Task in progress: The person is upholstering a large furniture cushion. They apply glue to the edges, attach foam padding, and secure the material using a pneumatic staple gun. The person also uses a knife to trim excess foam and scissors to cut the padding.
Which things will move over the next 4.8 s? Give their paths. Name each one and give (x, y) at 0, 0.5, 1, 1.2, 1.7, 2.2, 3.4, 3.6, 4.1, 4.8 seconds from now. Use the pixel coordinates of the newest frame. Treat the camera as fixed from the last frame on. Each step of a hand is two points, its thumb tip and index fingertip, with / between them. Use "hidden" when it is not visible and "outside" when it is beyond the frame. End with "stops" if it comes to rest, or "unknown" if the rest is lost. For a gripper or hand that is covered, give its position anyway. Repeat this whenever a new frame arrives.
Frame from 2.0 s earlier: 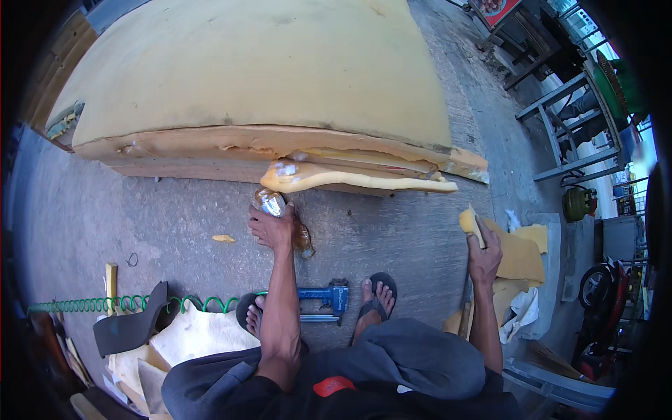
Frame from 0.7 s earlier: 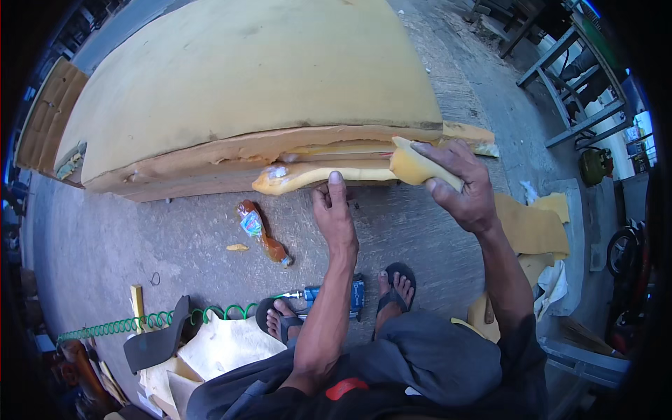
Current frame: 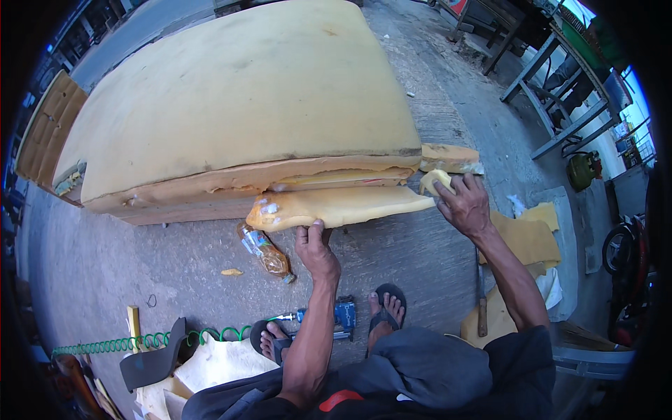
small square foam pad: (441, 181) (459, 218) (393, 274) (391, 268) (400, 270) stops
long yellow foam strip: (338, 207) (351, 182) (335, 205) (327, 205) (324, 188) (323, 183) (325, 184) (322, 184) (331, 187) (342, 181)
left hand: (314, 220)/(316, 209) (310, 201)/(319, 194) (296, 215)/(300, 215) (337, 212)/(337, 213) (351, 203)/(342, 188) (351, 202)/(350, 179) (304, 212)/(302, 189) (305, 209)/(303, 184) (273, 202)/(248, 197) (273, 201)/(263, 192)
right hand: (443, 198)/(436, 182) (463, 227)/(466, 213) (396, 286)/(399, 265) (393, 281)/(406, 255) (384, 233)/(388, 203) (381, 203)/(372, 184) (336, 227)/(325, 205) (334, 208)/(318, 185) (322, 218)/(298, 202) (326, 222)/(293, 204)

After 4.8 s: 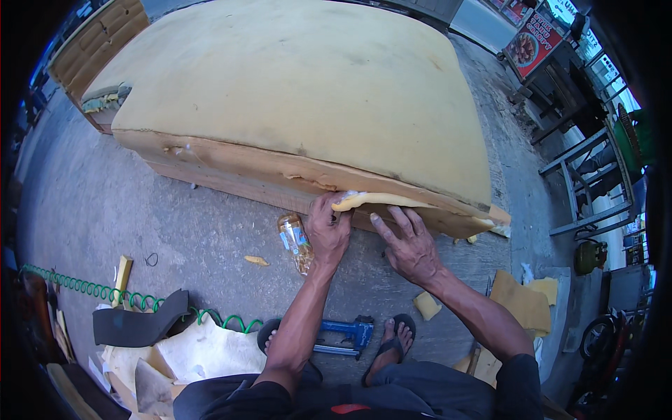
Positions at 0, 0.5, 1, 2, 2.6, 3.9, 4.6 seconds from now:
long yellow foam strip: (412, 210) (412, 209) (420, 210) (423, 214) (430, 216) (413, 213) (413, 213)
left hand: (350, 206)/(344, 195) (329, 200)/(317, 193) (324, 188)/(323, 189) (322, 181)/(327, 193) (315, 185)/(326, 194) (303, 177)/(309, 179) (302, 102)/(280, 79)
right hand: (393, 245)/(375, 219) (385, 244)/(375, 215) (344, 185)/(340, 169) (340, 177)/(337, 165) (338, 176)/(344, 162) (304, 81)/(321, 62) unknown

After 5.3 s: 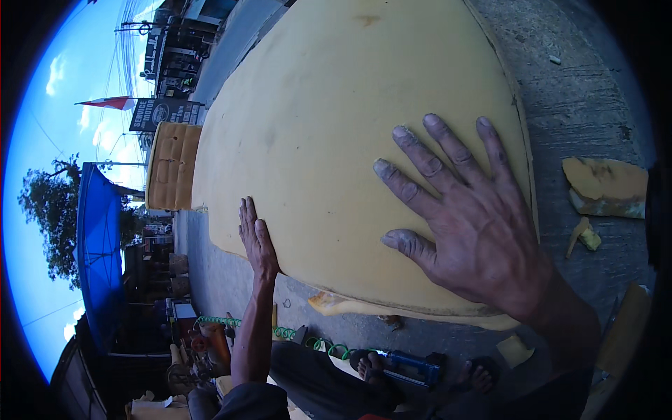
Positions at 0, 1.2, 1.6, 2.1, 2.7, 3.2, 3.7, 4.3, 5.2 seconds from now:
long yellow foam strip: (404, 314) (404, 314) (404, 314) (404, 314) (404, 314) (404, 314) (404, 314) (404, 314) (418, 276)
orange-handled scissors: hidden hidden hidden hidden (147, 331) (147, 331) (279, 302) (318, 387) (414, 281)
left hand: (258, 221)/(247, 199) (283, 202)/(272, 180) (287, 207)/(274, 183) (320, 291)/(294, 275) (313, 295)/(272, 283) (209, 326)/(190, 322) (312, 291)/(310, 277) (346, 362)/(346, 352) (359, 280)/(348, 271)
right hand: (393, 239)/(392, 167) (435, 209)/(437, 143) (446, 199)/(449, 135) (501, 320)/(528, 288) (454, 342)/(457, 315) (437, 343)/(438, 325) (435, 361)/(437, 345) (367, 381)/(374, 354) (432, 320)/(418, 274)

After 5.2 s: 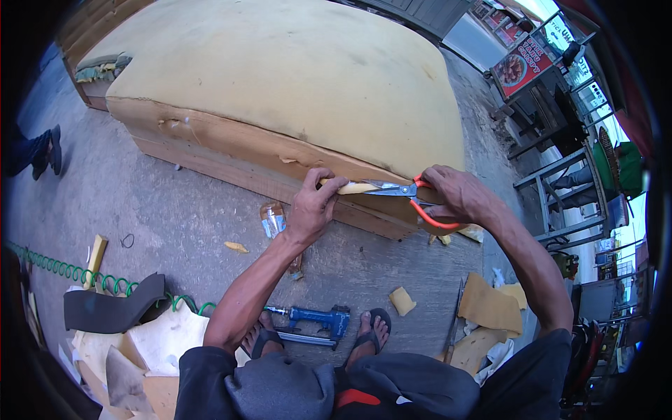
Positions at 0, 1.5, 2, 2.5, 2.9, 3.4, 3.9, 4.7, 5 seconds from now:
plastic bottle of amber glue: (276, 226) (276, 226) (276, 226) (276, 226) (276, 226) (276, 226) (275, 233) (263, 237) (268, 237)
long yellow foam strip: (388, 202) (396, 204) (401, 207) (407, 207) (405, 209) (393, 205) stops
orange-handled scissors: (410, 193) (361, 188) (373, 281) (366, 282) stops
triangular foam scrap: hidden (341, 167) (208, 213) (200, 199) stops
left hand: (337, 195)/(343, 180) (323, 170)/(321, 162) (203, 213)/(189, 205) (333, 196)/(332, 189) (332, 192)/(327, 182) (313, 208)/(296, 196) (260, 207)/(260, 207) (251, 210)/(233, 205) (360, 210)/(358, 183)
right hand: (427, 213)/(427, 182) (356, 174)/(362, 169) (380, 290)/(383, 271) (369, 202)/(367, 189) (367, 191)/(369, 183) (342, 293)/(340, 283) (328, 283)/(324, 268) (341, 271)/(326, 225) (418, 235)/(417, 194)

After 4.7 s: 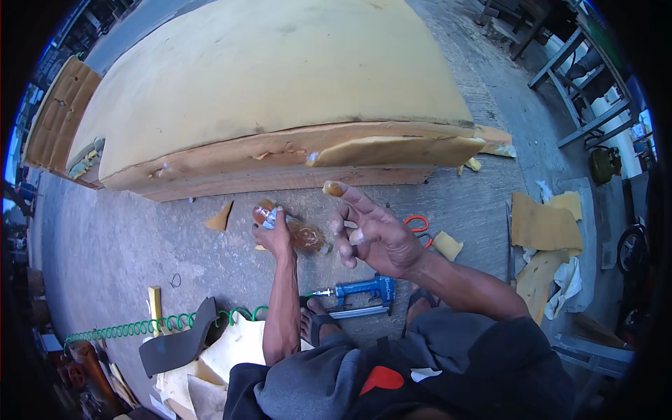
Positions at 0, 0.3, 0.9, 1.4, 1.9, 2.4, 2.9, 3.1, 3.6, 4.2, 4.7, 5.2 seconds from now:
plastic bottle of amber glue: (291, 229) (290, 228) (290, 228) (290, 228) (290, 228) (290, 228) (290, 228) (290, 228) (306, 233) (318, 247) (301, 254) (303, 254)
long yellow foam strip: (394, 151) (408, 152) (406, 154) (408, 154) stops
left hand: (275, 208)/(258, 209) (368, 171)/(352, 147) (366, 177)/(364, 166) (364, 177)/(358, 162) (345, 173)/(329, 157) (338, 171)/(320, 163) (314, 195)/(302, 187) (298, 223)/(296, 203) (315, 253)/(301, 237) (325, 265)/(309, 253) (334, 239)/(327, 223) (335, 252)/(331, 241)
right hand: (355, 243)/(330, 201) (426, 181)/(416, 135) (419, 176)/(417, 143) (388, 196)/(395, 153) (360, 207)/(364, 156) (354, 203)/(340, 158) (342, 205)/(328, 176) (348, 232)/(336, 201) (347, 246)/(350, 219) (344, 243)/(332, 222) (371, 193)/(378, 149) (339, 207)/(336, 159)

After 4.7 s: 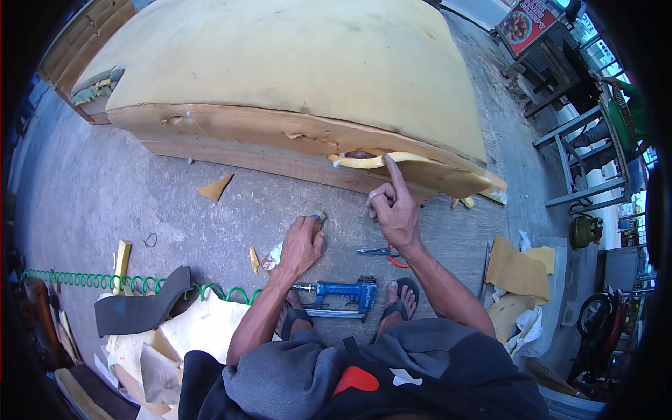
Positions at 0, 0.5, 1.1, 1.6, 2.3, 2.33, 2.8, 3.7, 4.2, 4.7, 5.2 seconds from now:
long yellow foam strip: (414, 167) (414, 167) (414, 167) (414, 167) (414, 167) (414, 167) (425, 172) (427, 170) (419, 172) (413, 172) (410, 171)
left hand: (319, 236)/(315, 219) (317, 249)/(315, 237) (321, 241)/(320, 231) (354, 147)/(346, 135) (331, 156)/(331, 143) (332, 156)/(331, 143) (368, 147)/(375, 133) (375, 149)/(377, 141) (349, 154)/(342, 146) (335, 153)/(335, 145) (328, 159)/(324, 150)
right hand: (374, 198)/(388, 158) (334, 205)/(344, 158) (382, 196)/(395, 158) (348, 198)/(367, 163) (333, 194)/(348, 161) (336, 202)/(346, 165) (395, 174)/(396, 158) (396, 159)/(405, 143) (371, 187)/(374, 174) (360, 184)/(352, 162) (357, 185)/(349, 155)

